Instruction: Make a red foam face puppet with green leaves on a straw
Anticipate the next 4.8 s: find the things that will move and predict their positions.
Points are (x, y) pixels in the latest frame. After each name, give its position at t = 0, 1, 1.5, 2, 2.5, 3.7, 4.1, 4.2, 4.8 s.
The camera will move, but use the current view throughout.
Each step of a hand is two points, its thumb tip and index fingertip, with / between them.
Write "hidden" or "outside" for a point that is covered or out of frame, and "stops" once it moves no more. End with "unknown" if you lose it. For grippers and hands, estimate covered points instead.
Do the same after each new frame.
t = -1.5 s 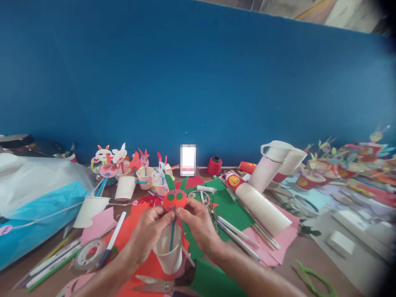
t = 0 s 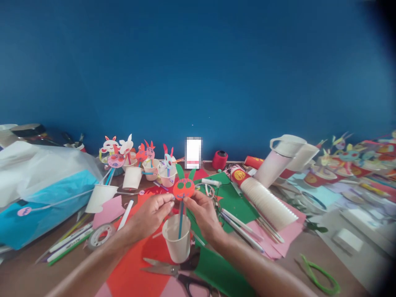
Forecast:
white paper cup with blue straw: (178, 239) (182, 235) (184, 236) (185, 235) (182, 236) (182, 227) (183, 223) (183, 222) (175, 232)

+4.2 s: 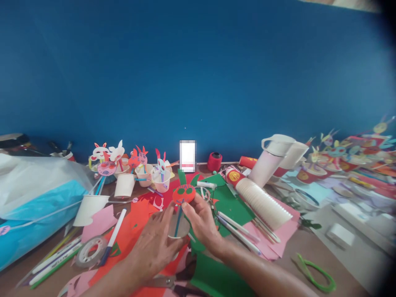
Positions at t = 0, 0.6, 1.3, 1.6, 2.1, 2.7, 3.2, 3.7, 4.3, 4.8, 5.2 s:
red foam face with green leaves: (184, 194) (176, 201) (174, 203) stops
white paper cup with blue straw: (178, 230) (169, 242) stops
left hand: (184, 237)/(177, 207) (170, 212)/(172, 199) (170, 211)/(173, 201) (170, 211)/(173, 200) (170, 212)/(173, 201) (170, 211)/(173, 201) (171, 212)/(173, 199) (171, 211)/(173, 204) (171, 211)/(173, 199) stops
right hand: (184, 202)/(179, 197) (178, 210)/(172, 202) (176, 212)/(170, 206) (176, 212)/(170, 205) (175, 213)/(171, 208) (174, 213)/(170, 207) (174, 211)/(171, 205) (174, 212)/(172, 206) (175, 211)/(172, 208) stops

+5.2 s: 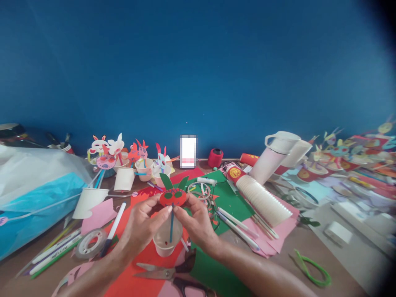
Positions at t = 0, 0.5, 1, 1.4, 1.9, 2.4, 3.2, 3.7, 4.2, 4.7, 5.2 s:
red foam face with green leaves: (173, 197) (173, 196) (170, 192) (158, 182) (159, 183) (160, 187) (123, 174) (106, 177) (126, 184) (176, 207) (187, 217)
white paper cup with blue straw: (167, 238) (167, 237) (165, 236) (159, 223) (159, 223) (160, 223) (162, 217) (144, 209) (142, 212) stops
left hand: (172, 206)/(175, 195) (172, 206)/(176, 197) (171, 202)/(173, 190) (161, 194)/(162, 181) (161, 193)/(161, 183) (162, 194)/(163, 184) (126, 178)/(125, 172) (107, 184)/(108, 175) (124, 193)/(128, 187) (174, 212)/(175, 214) (174, 212)/(180, 202)
right hand: (175, 208)/(174, 205) (176, 206)/(174, 205) (175, 206)/(174, 201) (176, 208)/(174, 204) (160, 242)/(168, 197) (162, 237)/(166, 198) (164, 227)/(170, 194) (143, 222)/(150, 188) (147, 236)/(155, 189) (198, 198)/(194, 216) (196, 210)/(198, 220)

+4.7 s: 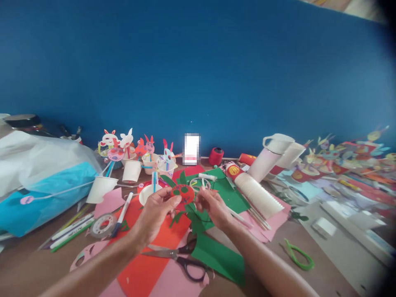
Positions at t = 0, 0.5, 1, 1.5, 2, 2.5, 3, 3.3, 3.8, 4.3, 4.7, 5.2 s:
red foam face with green leaves: (183, 194) (191, 205) (187, 209) (179, 229) (174, 259) (179, 240) (179, 231) (178, 229) (183, 247) (181, 246) (180, 234) (183, 233)
white and blue glue tube: (207, 177) (207, 177) (207, 177) (207, 177) (207, 177) (207, 177) (203, 176) (198, 175) (182, 227) (183, 224) (184, 213) (180, 213)
small clear glue cap: hidden hidden hidden hidden hidden hidden hidden hidden (190, 223) (202, 216) (199, 214) (194, 212)
black-handled scissors: (173, 254) (173, 254) (173, 254) (173, 254) (187, 259) (175, 264) stops
small green foam sheet: (219, 258) (219, 258) (219, 258) (219, 258) (227, 266) (230, 238) stops
left hand: (181, 197)/(182, 199) (180, 199)/(185, 192) (187, 205)/(191, 208) (181, 227)/(186, 224) (174, 257)/(178, 258) (179, 240)/(183, 243) (179, 229)/(181, 229) (177, 226)/(182, 230) (185, 245)/(187, 256) (182, 240)/(184, 254) (179, 230)/(182, 238) (182, 228)/(188, 231)
right hand: (201, 188)/(197, 204) (199, 199)/(200, 208) (228, 178)/(218, 182) (216, 186)/(216, 192) (199, 257)/(198, 240) (207, 182)/(205, 180) (207, 177)/(204, 168) (203, 183)/(199, 175) (190, 221)/(187, 227) (201, 221)/(198, 215) (194, 227)/(194, 220) (195, 223)/(192, 217)

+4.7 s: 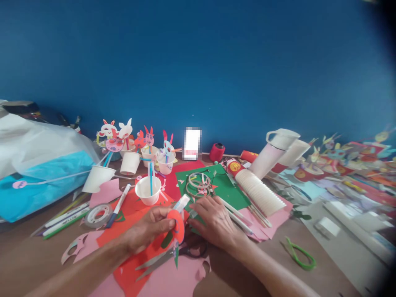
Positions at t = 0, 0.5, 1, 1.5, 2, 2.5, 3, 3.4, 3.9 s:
red foam face with green leaves: (176, 225) (180, 224) (185, 232) (184, 227) (182, 223) stops
white and blue glue tube: (181, 204) (177, 208) (179, 217) (175, 214) (173, 209) (176, 208) stops
small clear glue cap: (197, 207) (192, 204) (188, 201) stops
left hand: (176, 221)/(179, 230) (179, 219)/(186, 223) (183, 231)/(191, 237) (182, 227)/(193, 231) (180, 222)/(189, 225) (180, 224)/(191, 230) stops
right hand: (191, 220)/(191, 213) (193, 215)/(190, 209) (184, 228)/(185, 222) (192, 217)/(186, 237) (186, 222)/(182, 233) (192, 214)/(188, 234) (192, 216)/(185, 234) (194, 212)/(188, 233) (194, 210)/(189, 235)

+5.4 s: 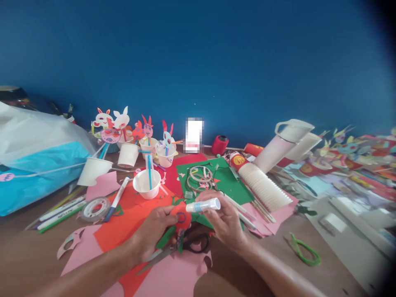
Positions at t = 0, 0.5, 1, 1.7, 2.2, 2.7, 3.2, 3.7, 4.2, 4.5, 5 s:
red foam face with green leaves: (182, 218) (183, 221) (185, 225) (184, 221) (186, 228) (185, 222) (187, 230) (183, 221) (187, 227) (184, 221) (188, 227)
white and blue glue tube: (204, 205) (197, 215) (197, 217) (199, 215) (196, 221) (200, 216) (197, 220) (199, 216) stops
left hand: (184, 217)/(188, 223) (186, 218)/(189, 224) (189, 219)/(193, 231) (183, 214)/(187, 226) (189, 219)/(191, 232) (186, 215)/(190, 225) (190, 219)/(191, 233) (183, 212)/(190, 220) (187, 218)/(191, 228) (184, 214)/(191, 220) (187, 218)/(190, 229)
right hand: (205, 208)/(201, 202) (196, 222)/(190, 212) (195, 224)/(190, 213) (197, 221)/(193, 213) (194, 228)/(189, 218) (198, 222)/(193, 214) (195, 229)/(190, 217) (198, 223)/(192, 214) stops

